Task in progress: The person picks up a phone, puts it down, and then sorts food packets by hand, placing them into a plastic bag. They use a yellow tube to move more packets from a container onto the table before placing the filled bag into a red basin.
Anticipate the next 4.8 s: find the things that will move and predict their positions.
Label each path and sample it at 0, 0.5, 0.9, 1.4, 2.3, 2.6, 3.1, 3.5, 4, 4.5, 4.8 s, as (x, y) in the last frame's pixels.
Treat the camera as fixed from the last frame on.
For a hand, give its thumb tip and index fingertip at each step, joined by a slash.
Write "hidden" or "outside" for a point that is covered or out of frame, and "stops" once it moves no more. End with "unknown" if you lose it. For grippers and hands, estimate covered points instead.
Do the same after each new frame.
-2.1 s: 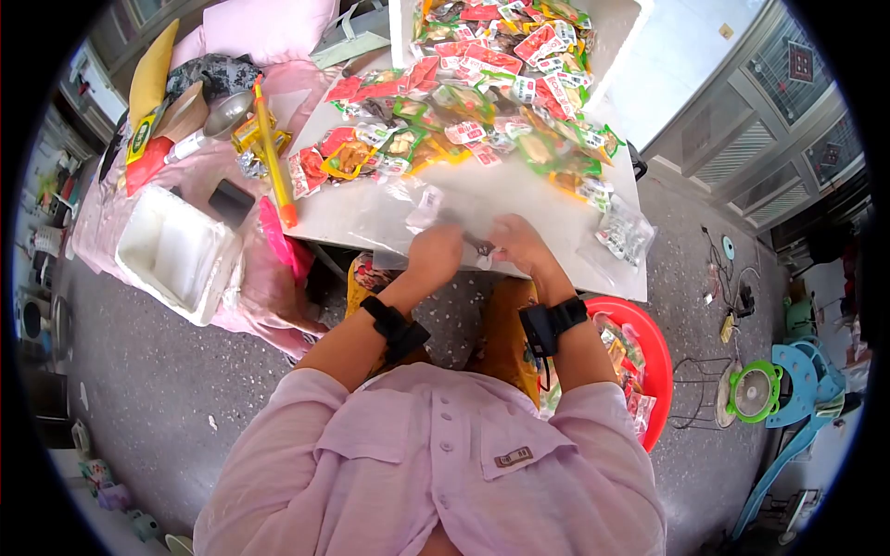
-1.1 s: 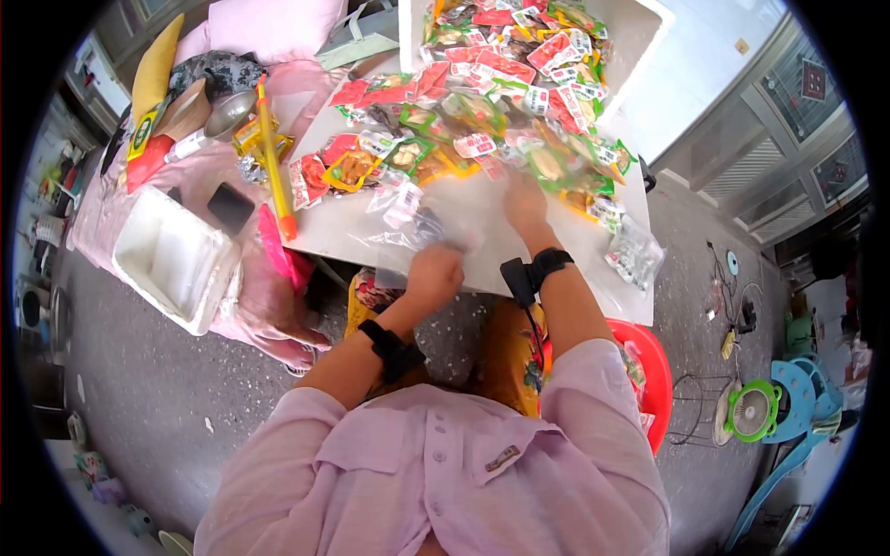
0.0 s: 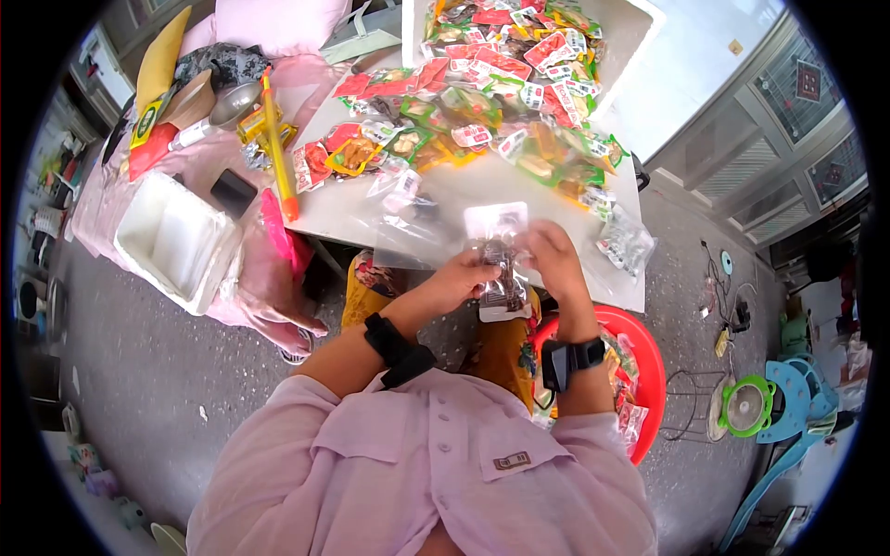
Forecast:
clear plastic bag: (413, 211) (413, 211) (420, 216) (426, 225) (428, 229) (428, 229) (428, 229) (428, 229) (428, 229) (406, 220) (413, 220)
dark snack packet with white label: (501, 261) (505, 262) (509, 270) (480, 259) hidden hidden hidden hidden hidden hidden hidden
dark snack packet with white label: (466, 133) (466, 133) (466, 133) (466, 133) (466, 133) (475, 131) (474, 140) (500, 193) (493, 266) (536, 275) (514, 274)
left hand: (497, 270)/(503, 260) (487, 262)/(480, 252) (453, 248)/(449, 246) (459, 251)/(457, 248) (456, 181)/(461, 167) (466, 145)/(469, 135) (469, 142)/(468, 138) (492, 184)/(489, 178) (499, 242)/(498, 238) (455, 254)/(460, 223) (445, 261)/(447, 241)
right hand: (532, 236)/(528, 229) (536, 296)/(535, 286) (538, 296)/(539, 287) (501, 251)/(498, 246) (505, 224)/(506, 216) (510, 227)/(511, 220) (506, 217)/(520, 201) (528, 215)/(545, 199) (517, 267)/(521, 242) (557, 284)/(559, 275) (538, 286)/(536, 283)

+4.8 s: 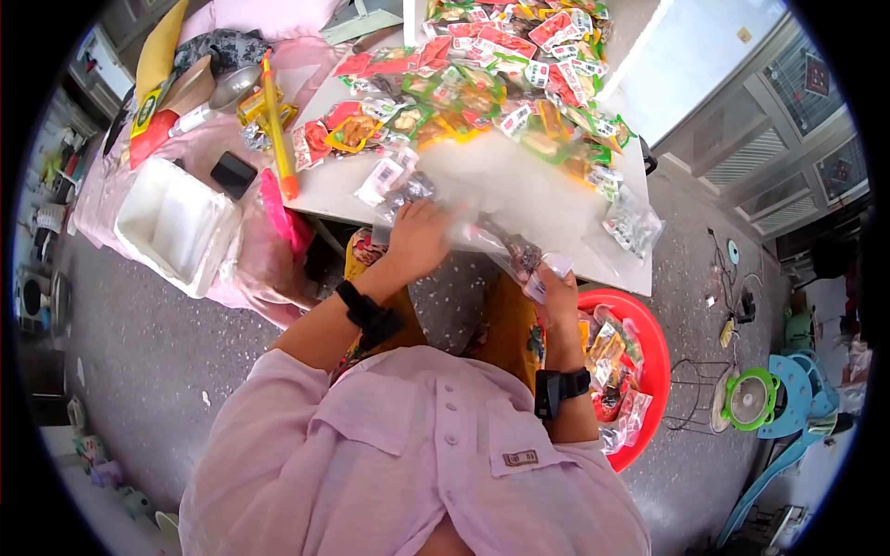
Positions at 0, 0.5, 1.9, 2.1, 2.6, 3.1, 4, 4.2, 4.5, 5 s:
clear plastic bag: (413, 195) (415, 197) (406, 200) (406, 201) (420, 206) (414, 107) (529, 333) (590, 335) (652, 391) (661, 391)
dark snack packet with white label: (517, 252) (502, 257) (435, 230) hidden hidden hidden hidden hidden hidden hidden
left hand: (446, 238)/(448, 217) (444, 228)/(439, 221) (440, 242)/(438, 237) (442, 246)/(442, 238) (418, 251)/(427, 231) (406, 69)/(409, 68) (500, 291)/(503, 281) (465, 260)/(470, 250) (426, 266)/(426, 260) (412, 266)/(413, 262)
right hand: (542, 264)/(540, 262) (530, 264)/(529, 259) (473, 232)/(473, 237) (459, 223)/(456, 225) (488, 221)/(485, 218) (526, 196)/(531, 188) (522, 338)/(530, 321) (613, 355)/(612, 347) (651, 416)/(649, 413) (658, 419)/(654, 421)

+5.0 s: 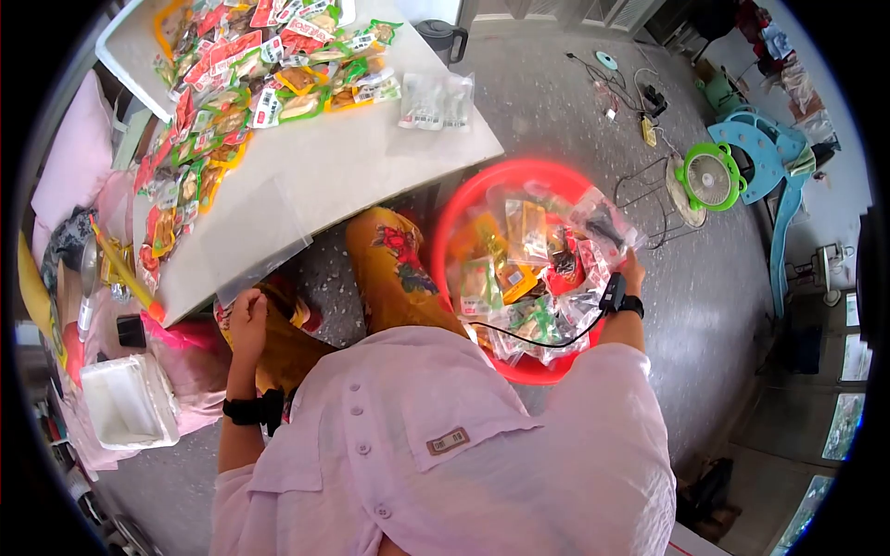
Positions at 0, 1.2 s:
clear plastic bag: (604, 228) (525, 249)
left hand: (260, 300)/(260, 296) (259, 259)/(238, 243)
right hand: (621, 255)/(618, 259) (305, 190)/(304, 183)

